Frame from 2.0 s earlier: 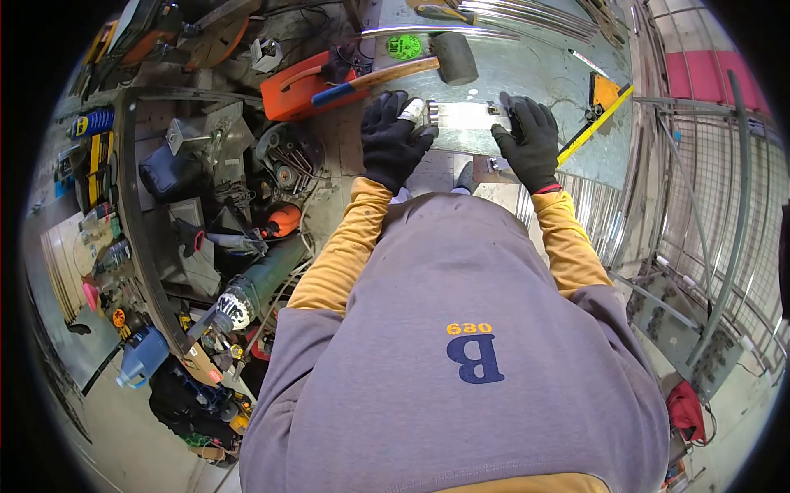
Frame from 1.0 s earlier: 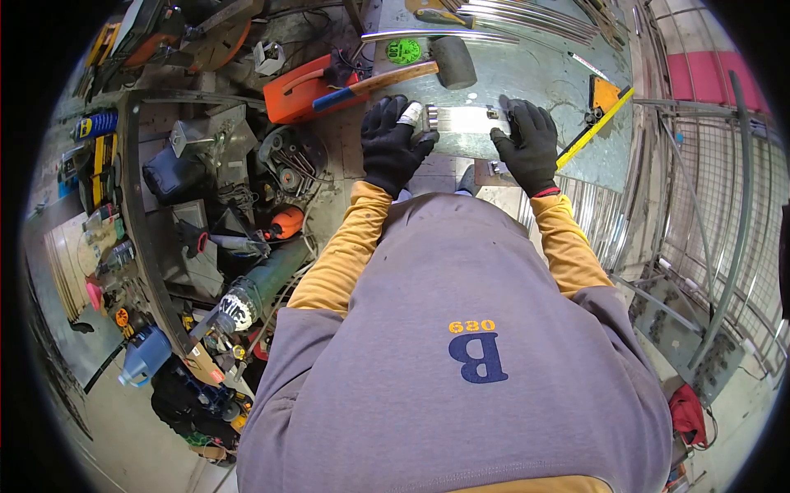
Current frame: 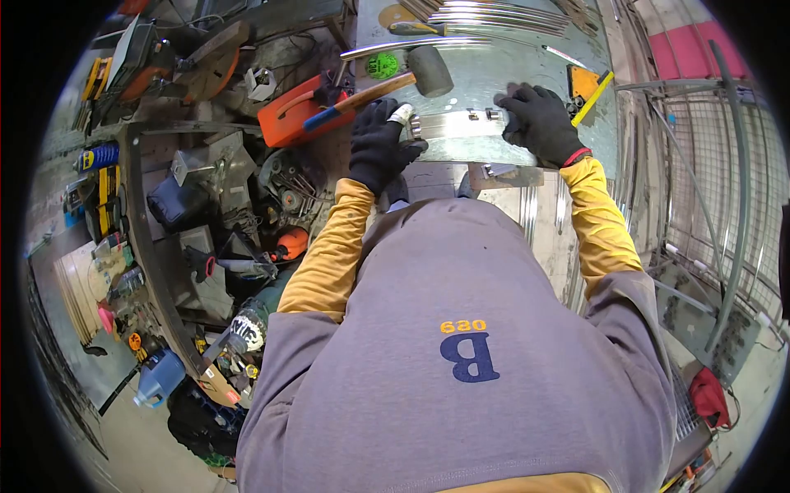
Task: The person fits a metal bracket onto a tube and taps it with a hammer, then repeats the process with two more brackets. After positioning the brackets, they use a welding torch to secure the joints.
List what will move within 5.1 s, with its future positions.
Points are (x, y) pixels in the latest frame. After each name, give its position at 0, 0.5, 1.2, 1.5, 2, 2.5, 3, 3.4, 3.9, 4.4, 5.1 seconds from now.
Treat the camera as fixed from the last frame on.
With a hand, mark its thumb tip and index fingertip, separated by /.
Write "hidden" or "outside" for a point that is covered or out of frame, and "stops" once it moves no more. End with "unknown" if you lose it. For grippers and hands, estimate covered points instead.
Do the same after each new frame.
left hand: (421, 144)/(408, 108) (418, 140)/(406, 110) (414, 144)/(403, 110) (410, 139)/(403, 111) (398, 136)/(399, 108) (400, 139)/(389, 106) (401, 141)/(389, 108) (402, 142)/(387, 110) (401, 140)/(388, 109) (404, 142)/(387, 107) (360, 253)/(357, 243)
right hand: (512, 135)/(501, 101) (505, 135)/(498, 106) (505, 133)/(503, 106) (502, 134)/(500, 108) (495, 133)/(494, 108) (482, 137)/(485, 105) (481, 136)/(483, 108) (478, 133)/(481, 105) (477, 134)/(480, 105) (473, 134)/(484, 98) (520, 166)/(518, 178)

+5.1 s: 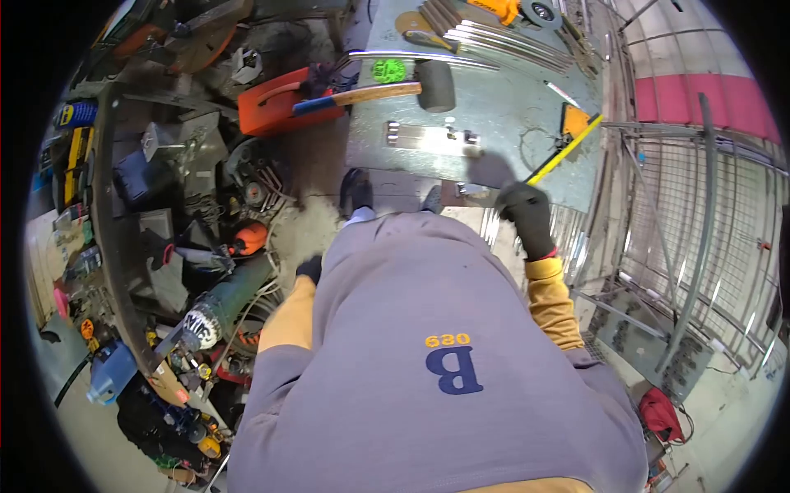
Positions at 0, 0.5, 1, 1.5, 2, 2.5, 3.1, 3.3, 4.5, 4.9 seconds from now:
short steel tube ring: hidden hidden hidden hidden hidden (522, 154) (461, 182) (459, 180) (399, 175) (433, 178)
left hand: (324, 256)/(322, 246) (341, 273)/(336, 267) (339, 265)/(333, 260) (316, 249)/(314, 244) (328, 263)/(321, 261) (313, 185)/(312, 176) (448, 195)/(468, 169) (448, 195)/(467, 170) (394, 197)/(399, 164) (393, 198)/(410, 175)
right hand: (508, 192)/(504, 203) (445, 186)/(455, 188) (548, 156)/(546, 152) (562, 132)/(568, 135) (560, 137)/(566, 138) (537, 155)/(521, 153) (488, 184)/(468, 173) (495, 186)/(471, 167) (421, 180)/(392, 164) (408, 192)/(394, 181)

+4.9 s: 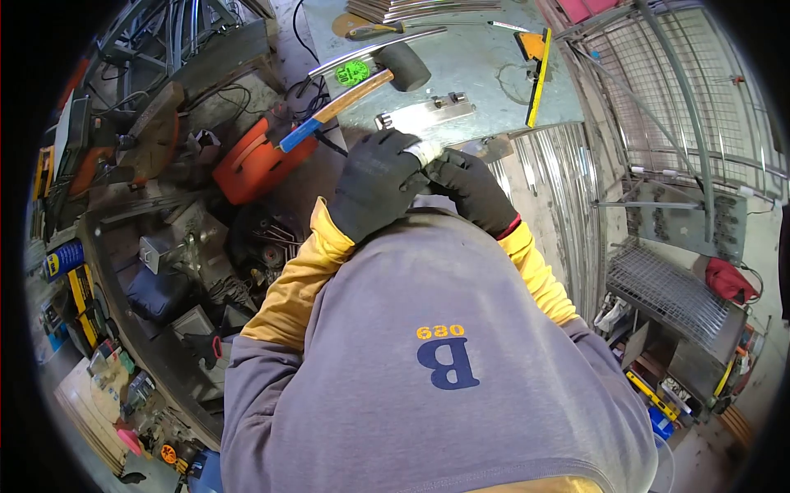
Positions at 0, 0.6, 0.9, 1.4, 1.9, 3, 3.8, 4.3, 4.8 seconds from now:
short steel tube ring: (452, 141) (484, 132) (484, 130) (487, 129) (489, 127) (483, 125) (461, 113) (496, 125) (491, 112)
left hand: (425, 175)/(433, 145) (482, 149)/(479, 124) (481, 143)/(476, 123) (488, 138)/(480, 123) (488, 135)/(480, 118) (373, 148)/(344, 134) (372, 147)/(344, 133) (370, 148)/(339, 134) (487, 129)/(485, 91)
right hand: (436, 163)/(417, 161) (495, 134)/(482, 136) (493, 132)/(486, 131) (496, 132)/(484, 128) (496, 132)/(484, 130) (489, 130)/(483, 123) (471, 113)/(468, 117) (482, 103)/(475, 109) (503, 109)/(486, 115)

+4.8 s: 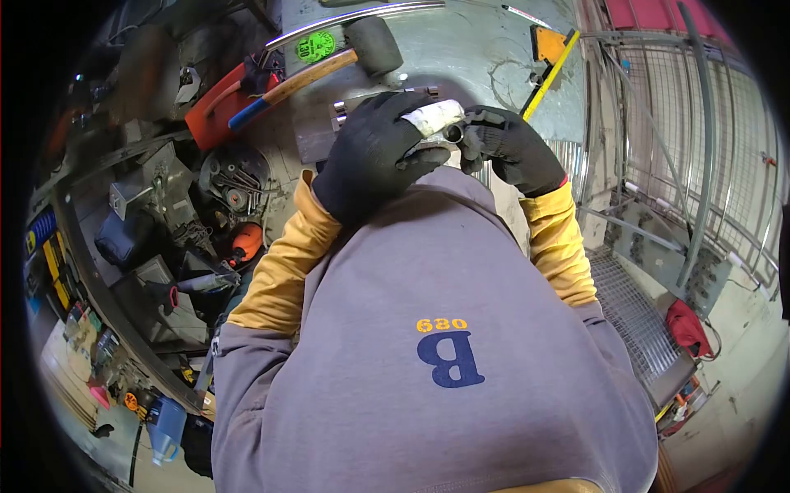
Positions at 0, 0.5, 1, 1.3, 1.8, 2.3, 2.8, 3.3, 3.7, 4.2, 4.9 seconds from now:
short steel tube ring: (453, 133) (458, 137) (456, 111) (484, 109) (503, 116) (481, 119) (471, 120) (457, 111) (448, 108) (439, 105) (437, 104)
TIG welding torch with pink nozzle: hidden hidden hidden hidden hidden hidden hidden (253, 176) (274, 141) (357, 124) (344, 128)
left hand: (441, 155)/(449, 111) (449, 143)/(463, 116) (384, 164)/(379, 143) (286, 194)/(286, 187) (345, 113)/(345, 114) (351, 126)/(346, 129) (319, 134)/(313, 137) (265, 193)/(266, 197) (289, 193)/(282, 177) (342, 171)/(344, 145) (338, 173)/(322, 134)
right hand: (471, 132)/(451, 130) (471, 137)/(456, 126) (466, 122)/(459, 120) (481, 124)/(476, 109) (506, 120)/(495, 113) (479, 120)/(480, 117) (475, 123)/(473, 114) (462, 122)/(463, 111) (454, 118)/(458, 100) (446, 116)/(449, 101) (442, 108)/(447, 96)

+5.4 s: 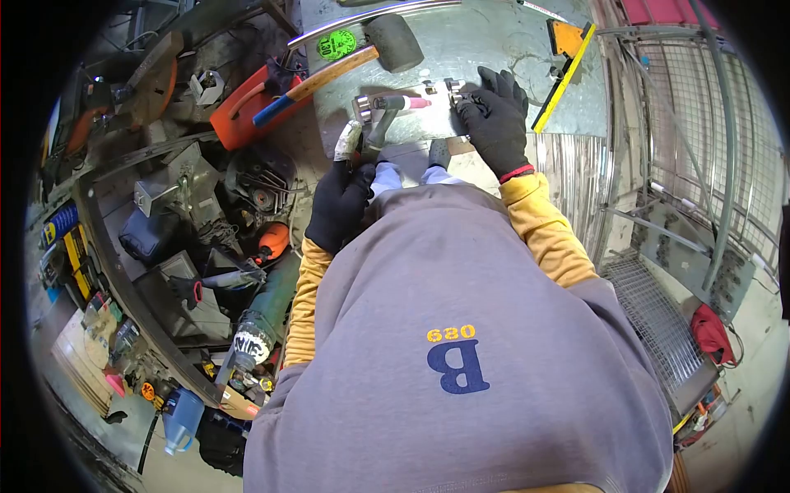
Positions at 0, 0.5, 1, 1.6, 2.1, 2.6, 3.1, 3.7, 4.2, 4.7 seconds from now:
TIG welding torch with pink nozzle: (377, 131) (387, 129) (392, 127) stops
left hand: (370, 173)/(353, 134) (381, 166)/(376, 146) (388, 158)/(377, 128) (380, 160)/(375, 149) (378, 161)/(371, 145) (381, 160)/(372, 140) (382, 161)/(371, 130) (382, 158)/(375, 138) stops

